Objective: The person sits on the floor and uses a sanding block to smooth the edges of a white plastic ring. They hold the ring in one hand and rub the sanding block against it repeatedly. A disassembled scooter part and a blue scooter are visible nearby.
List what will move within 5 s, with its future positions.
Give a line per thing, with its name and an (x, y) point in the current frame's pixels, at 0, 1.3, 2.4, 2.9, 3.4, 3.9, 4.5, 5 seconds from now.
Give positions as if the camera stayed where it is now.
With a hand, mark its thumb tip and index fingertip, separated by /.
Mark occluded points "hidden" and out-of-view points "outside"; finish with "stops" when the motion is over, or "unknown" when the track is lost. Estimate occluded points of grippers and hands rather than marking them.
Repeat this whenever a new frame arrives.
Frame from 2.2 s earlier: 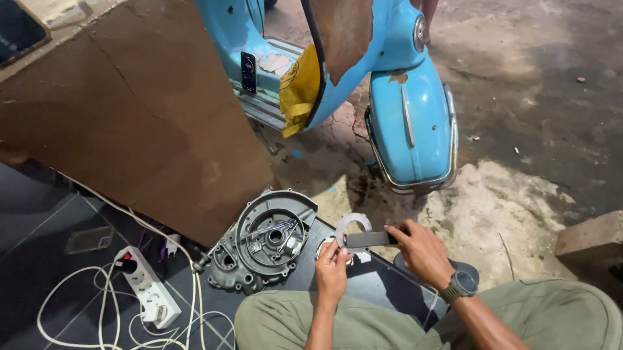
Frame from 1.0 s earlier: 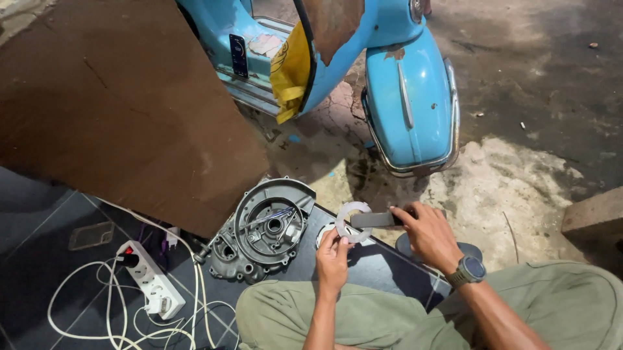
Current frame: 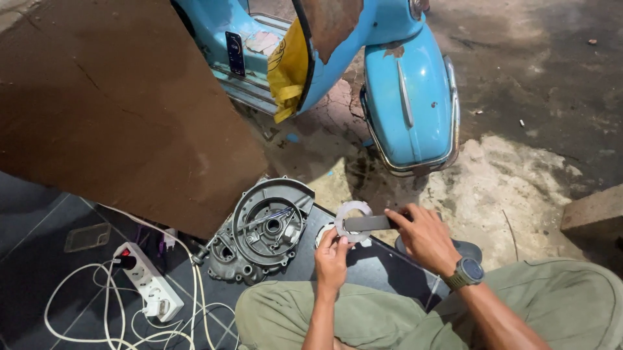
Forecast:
long dark gray sanding block: (383, 222) (385, 217) (387, 213) (384, 216) (391, 211) (381, 217) stops

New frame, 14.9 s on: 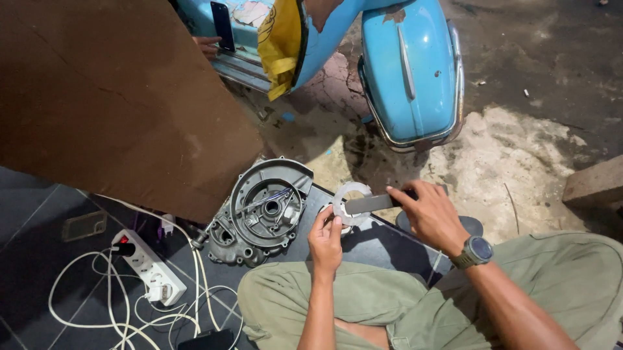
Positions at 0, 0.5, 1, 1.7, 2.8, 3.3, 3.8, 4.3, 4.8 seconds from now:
white plastic ring: (352, 203) (348, 201) (351, 202) (350, 202) (347, 214) (348, 214) (290, 207) (302, 205) (343, 211)
long dark gray sanding block: (386, 200) (394, 192) (385, 200) (384, 199) (383, 202) (389, 196) (396, 191) (386, 222) (382, 230)
left hand: (338, 219)/(335, 206) (334, 219)/(330, 206) (337, 218)/(334, 205) (336, 219)/(332, 205) (331, 227)/(329, 214) (330, 225)/(329, 213) (276, 225)/(270, 215) (287, 221)/(283, 212) (326, 218)/(324, 208)
right hand: (405, 205)/(391, 191) (412, 198)/(399, 182) (403, 203)/(389, 192) (403, 202)/(389, 190) (400, 203)/(388, 193) (407, 197)/(395, 185) (410, 202)/(401, 184) (410, 236)/(396, 214) (403, 232)/(391, 219)

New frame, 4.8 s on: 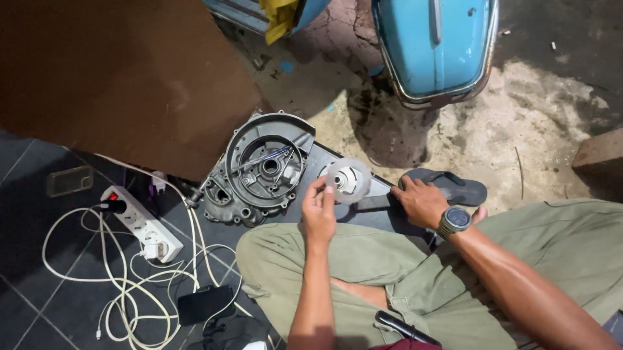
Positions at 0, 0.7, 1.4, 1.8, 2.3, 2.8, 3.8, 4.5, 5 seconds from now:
white plastic ring: (349, 181) (334, 178) (345, 183) (347, 185) (354, 189) (346, 181) (356, 182) (361, 184) (363, 184)
long dark gray sanding block: (387, 201) (413, 172) (389, 171) (394, 166) (387, 173) (391, 161) (367, 181) (393, 161) (373, 180)
left hand: (331, 188)/(328, 178) (318, 189)/(315, 179) (328, 191)/(328, 180) (331, 191)/(332, 180) (336, 192)/(337, 182) (334, 190)/(328, 179) (342, 189)/(338, 178) (345, 189)/(342, 179) (347, 189)/(344, 179)
right hand: (409, 204)/(397, 191) (432, 182)/(425, 166) (405, 174)/(395, 160) (410, 169)/(398, 155) (406, 174)/(392, 160) (404, 179)/(400, 157) (381, 206)/(375, 186) (397, 191)/(395, 164) (383, 210)/(376, 191)

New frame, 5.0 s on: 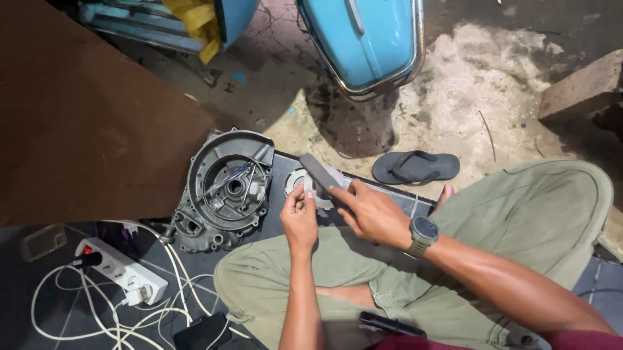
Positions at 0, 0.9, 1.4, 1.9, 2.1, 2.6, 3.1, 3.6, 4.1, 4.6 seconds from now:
white plastic ring: (325, 187) (325, 179) (334, 148) stops
long dark gray sanding block: (328, 184) (326, 173) (332, 136) (324, 141) (330, 134) (331, 137) (326, 144) (334, 136) (331, 144) (332, 138)
left hand: (310, 195)/(305, 186) (310, 188)/(305, 179) (317, 159)/(315, 147) stops
right hand: (343, 212)/(334, 194) (340, 204)/(332, 183) (342, 169)/(335, 146) (335, 173)/(328, 147) (341, 168)/(333, 141) (342, 170)/(335, 148) (339, 175)/(331, 153) (345, 170)/(338, 148) (342, 176)/(337, 155) (343, 172)/(337, 150)

